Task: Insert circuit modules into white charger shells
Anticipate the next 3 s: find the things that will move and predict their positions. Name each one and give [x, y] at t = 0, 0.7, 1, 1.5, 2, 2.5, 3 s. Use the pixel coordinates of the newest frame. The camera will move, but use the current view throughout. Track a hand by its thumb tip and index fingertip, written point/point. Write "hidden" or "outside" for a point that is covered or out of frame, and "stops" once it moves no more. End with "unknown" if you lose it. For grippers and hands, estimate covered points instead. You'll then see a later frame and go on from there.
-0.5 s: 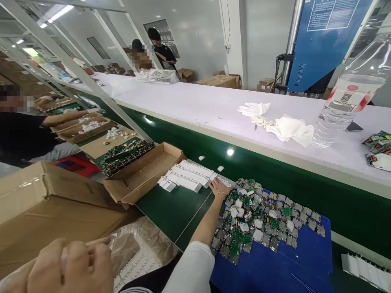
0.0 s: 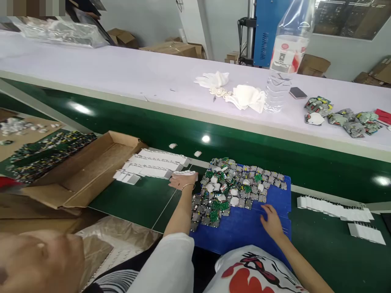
bunch of four white charger shells: [185, 174] [214, 230] [200, 273] [223, 271] [247, 241] [258, 246] [266, 251]
grey circuit module: hidden [253, 213] [250, 220] [265, 276] [296, 254] [293, 248] [291, 248]
left hand: [198, 174]/[176, 175] [209, 228]/[212, 220] [163, 287]/[197, 258] [180, 278]/[210, 253] [210, 236]/[232, 224] [223, 231]/[256, 230] [229, 229]/[264, 236]
right hand: [262, 216]/[260, 207] [252, 221]/[253, 207] [249, 223]/[250, 210] [273, 272]/[272, 278] [297, 255]/[311, 263] [300, 260]/[296, 233] [294, 250]/[279, 223]

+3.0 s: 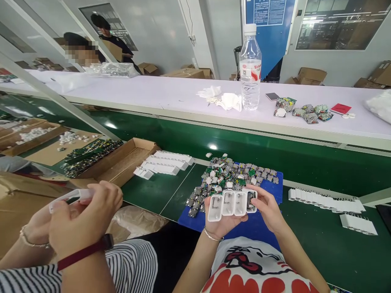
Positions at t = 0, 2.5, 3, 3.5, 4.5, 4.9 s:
green circuit module with white pad: hidden hidden hidden [245, 151] [259, 205] [253, 202]
left hand: [208, 191]/[232, 194] [102, 196]/[120, 184] [93, 179]/[122, 174] unknown
right hand: [251, 200]/[246, 187] [240, 160]/[244, 159] unknown

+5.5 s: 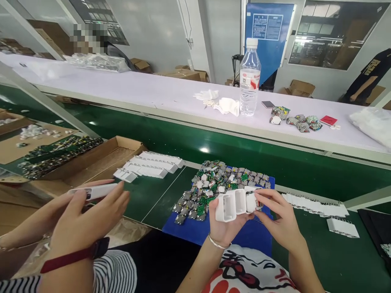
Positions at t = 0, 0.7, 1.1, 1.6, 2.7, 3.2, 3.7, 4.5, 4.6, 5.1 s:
bunch of four white charger shells: [237, 203] [239, 204] [236, 211] [242, 218] [246, 215] [222, 217] [201, 218] [216, 211] [215, 210] [221, 211]
grey circuit module: hidden hidden hidden hidden [264, 213] [240, 212] [219, 212] [232, 206] [231, 206] [237, 207]
green circuit module with white pad: [252, 202] [254, 203] [254, 210] [258, 219] [255, 215] [229, 215] [208, 215] [223, 208] [222, 209] [230, 208]
circuit module with white pad: hidden hidden hidden hidden hidden [238, 212] [238, 212] [244, 219] [244, 220] [253, 204]
left hand: [219, 196]/[237, 191] [220, 196]/[239, 192] [215, 208]/[235, 191] [221, 208]/[243, 198] [227, 201]/[245, 198] unknown
right hand: [258, 210]/[252, 195] [260, 212]/[257, 196] [262, 218]/[257, 206] [264, 218]/[260, 195] [255, 217]/[254, 204] [246, 206]/[248, 199] [239, 222]/[235, 206] [242, 230]/[237, 215] [239, 229]/[238, 215] [255, 206]/[251, 198]

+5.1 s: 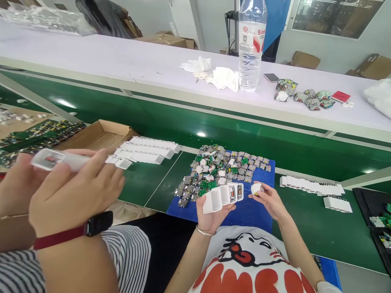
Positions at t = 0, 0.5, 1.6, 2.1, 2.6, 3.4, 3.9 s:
bunch of four white charger shells: [223, 196] [231, 205] [232, 215] [237, 215] [236, 226] [260, 248] [260, 241]
grey circuit module: [240, 191] [250, 204] hidden hidden hidden [277, 259] [276, 250]
green circuit module with white pad: [232, 193] [244, 205] hidden hidden hidden [269, 254] [266, 244]
circuit module with white pad: [257, 189] [235, 207] [239, 220] [242, 216] [245, 228] [266, 248] [260, 237]
left hand: [205, 193]/[224, 187] [214, 198]/[230, 194] [214, 208]/[231, 200] [220, 207]/[240, 203] [220, 219]/[240, 213] [249, 225]/[266, 244] [246, 216]/[261, 237]
right hand: [258, 191]/[254, 183] [235, 218]/[239, 199] [242, 224]/[242, 207] [246, 220]/[246, 201] [246, 236]/[245, 217] [272, 265]/[250, 236] [256, 240]/[247, 227]

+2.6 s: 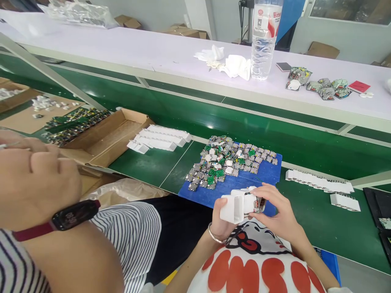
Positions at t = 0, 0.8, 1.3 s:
bunch of four white charger shells: [241, 205] [263, 228] [263, 222]
green circuit module with white pad: hidden [270, 235] [269, 226]
circuit module with white pad: [249, 203] [266, 226] [261, 218]
left hand: [227, 197]/[245, 194] [253, 207]/[268, 226] [250, 200]/[264, 220]
right hand: [250, 214]/[250, 196] [273, 242]/[253, 216] [259, 220]/[251, 210]

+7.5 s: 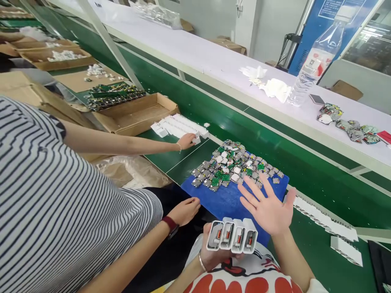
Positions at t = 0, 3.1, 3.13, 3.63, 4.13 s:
bunch of four white charger shells: hidden [265, 217] [262, 220] [259, 226] [259, 226]
grey circuit module: hidden [262, 216] [262, 217] [260, 228] [261, 225]
right hand: [292, 187]/[255, 172] [264, 229]/[267, 210] [264, 232]/[268, 211] [263, 244]/[268, 220] [264, 238]/[267, 216]

